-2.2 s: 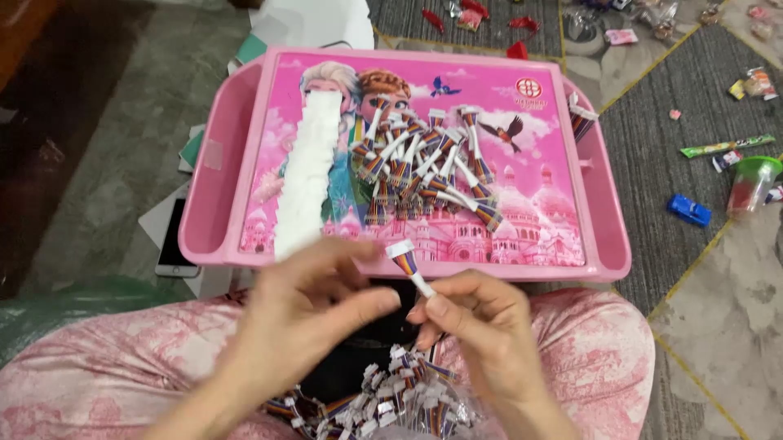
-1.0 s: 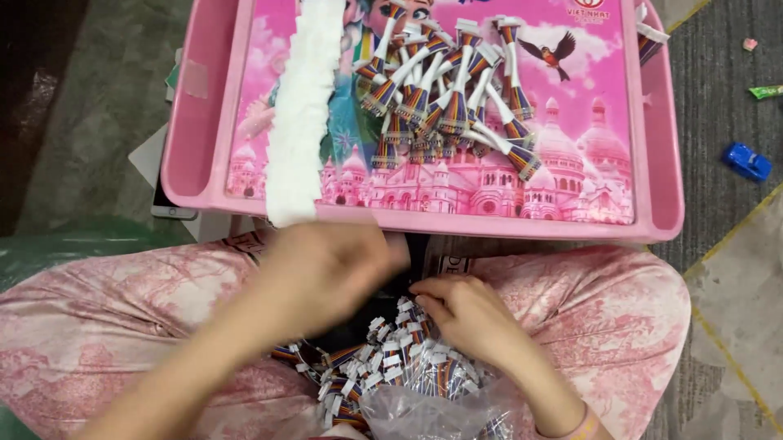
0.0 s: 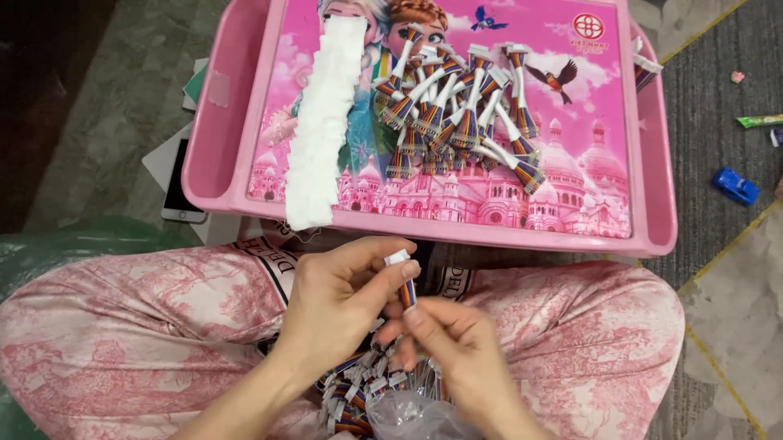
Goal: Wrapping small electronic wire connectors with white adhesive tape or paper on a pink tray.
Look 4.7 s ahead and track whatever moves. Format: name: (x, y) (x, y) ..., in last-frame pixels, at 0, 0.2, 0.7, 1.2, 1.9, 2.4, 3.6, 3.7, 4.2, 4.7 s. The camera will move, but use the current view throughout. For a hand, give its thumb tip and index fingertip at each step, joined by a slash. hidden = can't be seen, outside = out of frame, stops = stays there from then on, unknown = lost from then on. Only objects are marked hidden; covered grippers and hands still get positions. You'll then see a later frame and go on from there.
rainbow wire connector: (407, 297) (406, 299) (402, 326) (474, 162) (458, 157) (450, 158) (443, 160) (441, 160) (400, 235) (395, 244)
white tape piece: hidden hidden hidden hidden hidden hidden hidden hidden (348, 263) (382, 272)
left hand: (406, 278)/(413, 254) (409, 269)/(415, 249) (393, 333)/(390, 328) (313, 162)/(316, 156) (333, 137)/(337, 139) (329, 152)/(325, 145) (311, 188)/(308, 185) (299, 215)/(295, 214) (357, 275)/(343, 181) (392, 271)/(388, 283)
right hand: (412, 317)/(390, 316) (407, 323)/(381, 322) (415, 342)/(394, 352) (473, 182)/(465, 163) (459, 173)/(453, 158) (451, 173)/(446, 157) (446, 173)/(441, 157) (444, 175)/(442, 156) (410, 249)/(389, 252) (409, 271)/(397, 246)

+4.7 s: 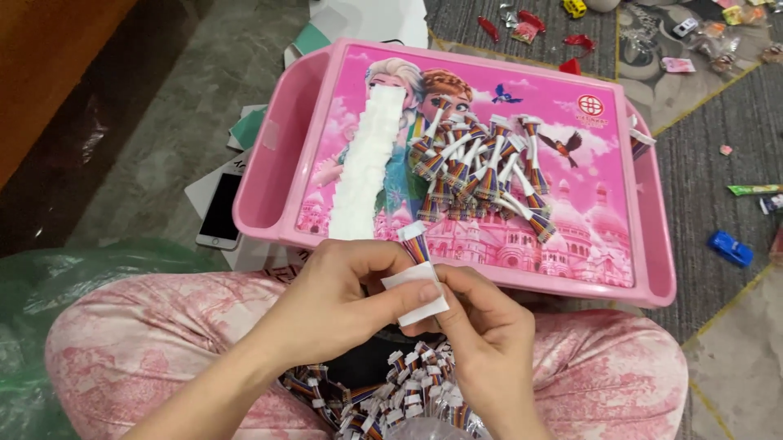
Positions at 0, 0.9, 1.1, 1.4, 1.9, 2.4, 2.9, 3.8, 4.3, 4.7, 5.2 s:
rainbow wire connector: (425, 271) (429, 288) (416, 310) (430, 315) (416, 324) (409, 318) (418, 326) hidden hidden hidden hidden
white tape piece: (415, 295) (421, 274) (416, 288) (426, 306) (419, 323) (407, 318) (418, 326) hidden hidden hidden hidden
rainbow wire connector: hidden hidden hidden hidden hidden hidden hidden hidden (443, 352) (441, 327) (436, 347)
left hand: (424, 294)/(420, 305) (376, 259)/(393, 320) (397, 332)/(396, 321) (404, 331)/(416, 321) (398, 338)/(398, 326) (398, 325)/(401, 315) (396, 333)/(400, 318) (459, 130)/(455, 135) (429, 349)/(431, 334) (437, 300)/(443, 282) (435, 351)/(439, 353)
right hand: (435, 296)/(423, 274) (443, 315)/(445, 297) (436, 331)/(431, 316) (437, 334)/(442, 284) (430, 349)/(427, 326) (426, 334)/(423, 312) (425, 340)/(424, 326) (434, 376)/(430, 355) (449, 338)/(440, 332) (449, 334)/(425, 331) (444, 368)/(420, 377)

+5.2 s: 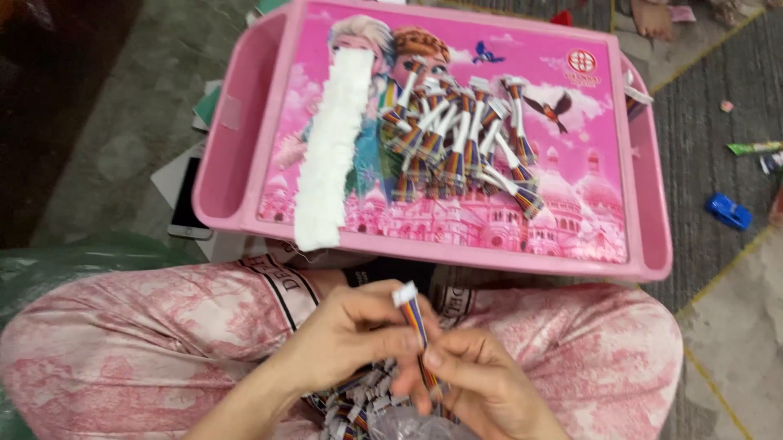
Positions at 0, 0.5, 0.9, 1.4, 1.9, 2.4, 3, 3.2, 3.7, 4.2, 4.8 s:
rainbow wire connector: (420, 337) (468, 189) (461, 176) (448, 179) (443, 180) (406, 205) (408, 251) (392, 259) (387, 258) (380, 293) (397, 306)
white tape piece: hidden hidden hidden hidden hidden (317, 315) (388, 288) (387, 279) (378, 261) (388, 281) (395, 306)
left hand: (416, 344)/(421, 345) (317, 197)/(324, 187) (329, 191)/(333, 187) (334, 197)/(322, 193) (326, 199)/(321, 198) (319, 302)/(291, 299) (377, 297)/(384, 291) (389, 279)/(379, 292) (401, 277)/(387, 281) (379, 315)/(396, 296) (363, 318)/(366, 311)
right hand: (430, 358)/(405, 368) (471, 212)/(463, 196) (461, 195)/(457, 181) (453, 198)/(447, 183) (449, 200)/(443, 182) (412, 234)/(401, 221) (415, 277)/(405, 254) (405, 293)/(390, 263) (414, 300)/(412, 276) (407, 325)/(406, 309) (409, 319)/(401, 304)

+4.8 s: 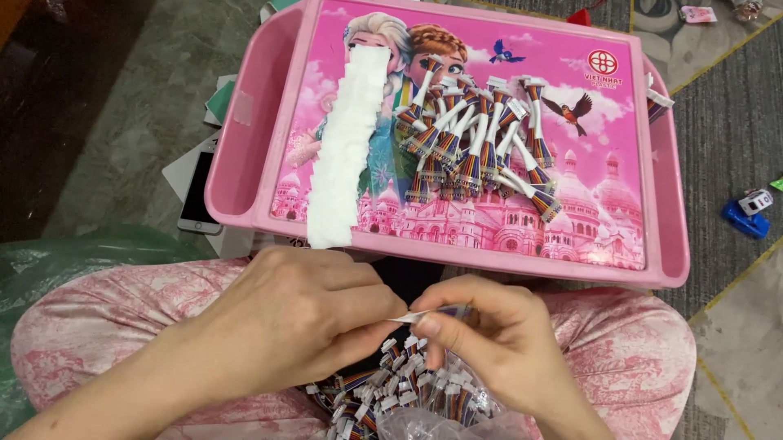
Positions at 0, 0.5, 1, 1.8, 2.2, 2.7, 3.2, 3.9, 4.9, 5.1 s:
rainbow wire connector: (414, 317) (396, 314) (441, 276) hidden hidden hidden hidden hidden hidden hidden
white tape piece: (411, 317) (396, 314) (442, 277) hidden hidden hidden hidden hidden hidden hidden
rainbow wire connector: hidden hidden hidden hidden (462, 341) (464, 361) (453, 310) (452, 333) (492, 189) (491, 189)
left hand: (380, 329)/(383, 322) (387, 318)/(368, 318) (414, 285)/(424, 222) (483, 122)/(482, 104) (439, 327)/(465, 286) (447, 319)/(465, 297) (458, 289)/(456, 268) (446, 326)/(442, 342) (323, 162)/(322, 159) (331, 146)/(331, 141)
right hand: (425, 330)/(417, 315) (414, 327)/(407, 306) (452, 300)/(437, 284) (443, 331)/(455, 316) (468, 308)/(459, 285) (458, 319)/(436, 289) (447, 329)/(429, 349) (457, 345)/(425, 351) (492, 208)/(482, 194) (491, 208)/(480, 195)

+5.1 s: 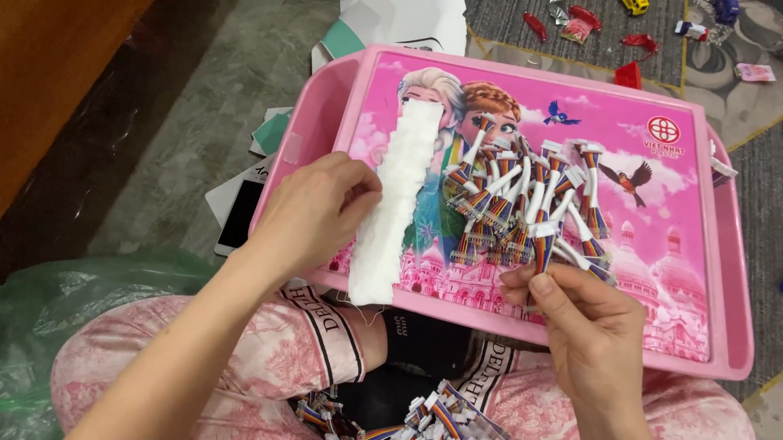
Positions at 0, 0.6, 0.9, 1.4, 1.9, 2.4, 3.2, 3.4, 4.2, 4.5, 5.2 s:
rainbow wire connector: (542, 264) (539, 263) (534, 263) (527, 270) (501, 345) (472, 341) (460, 354) (444, 370) (470, 422) stops
white tape piece: hidden hidden hidden hidden (443, 357) (466, 411) (457, 372) (447, 384) (458, 422) (468, 423) (465, 424)
left hand: (369, 203)/(369, 196) (378, 202)/(368, 195) (355, 194)/(356, 201) (378, 247)/(371, 254) (431, 367)/(408, 331) (467, 415)/(459, 408) (471, 373)/(441, 384) (446, 321)/(442, 337) outside (437, 439)/(426, 437) (438, 436)/(433, 422)
right hand: (541, 285)/(529, 268) (539, 283)/(528, 267) (535, 285)/(526, 267) (526, 291)/(518, 269) (501, 372)/(481, 367) (481, 380)/(472, 342) (476, 406)/(473, 375) (473, 422)/(480, 408) (473, 437)/(464, 399) (475, 439)/(466, 417) (467, 436)/(459, 418)

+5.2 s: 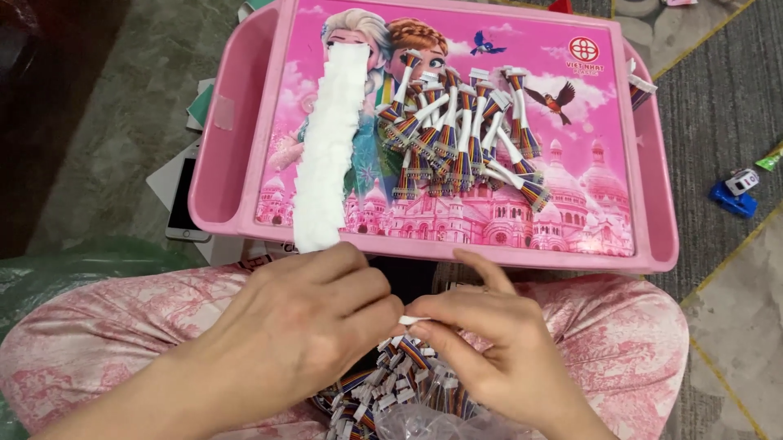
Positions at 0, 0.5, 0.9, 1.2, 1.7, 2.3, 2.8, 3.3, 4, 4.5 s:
rainbow wire connector: (411, 320) (421, 260) hidden hidden hidden hidden hidden hidden hidden hidden
white tape piece: (412, 320) (420, 258) hidden hidden hidden hidden hidden hidden hidden hidden
rainbow wire connector: hidden hidden hidden (418, 331) (408, 323) (381, 351) (468, 184) (451, 191) (445, 192) (441, 195)
left hand: (387, 330)/(381, 318) (431, 281)/(432, 276) (442, 109)/(430, 76) (410, 311)/(410, 280) (398, 290)/(416, 271) (385, 370)/(382, 355) (313, 154)/(313, 150) (326, 150)/(317, 147) (341, 142)/(348, 134) (329, 145)/(344, 140)
right hand: (417, 334)/(409, 319) (431, 294)/(424, 282) (417, 355)/(417, 353) (419, 321)/(420, 322) (415, 346)/(405, 350) (392, 370)/(384, 390) (476, 207)/(466, 196) (462, 218)/(456, 200) (457, 217)/(452, 200) (451, 219)/(446, 206)

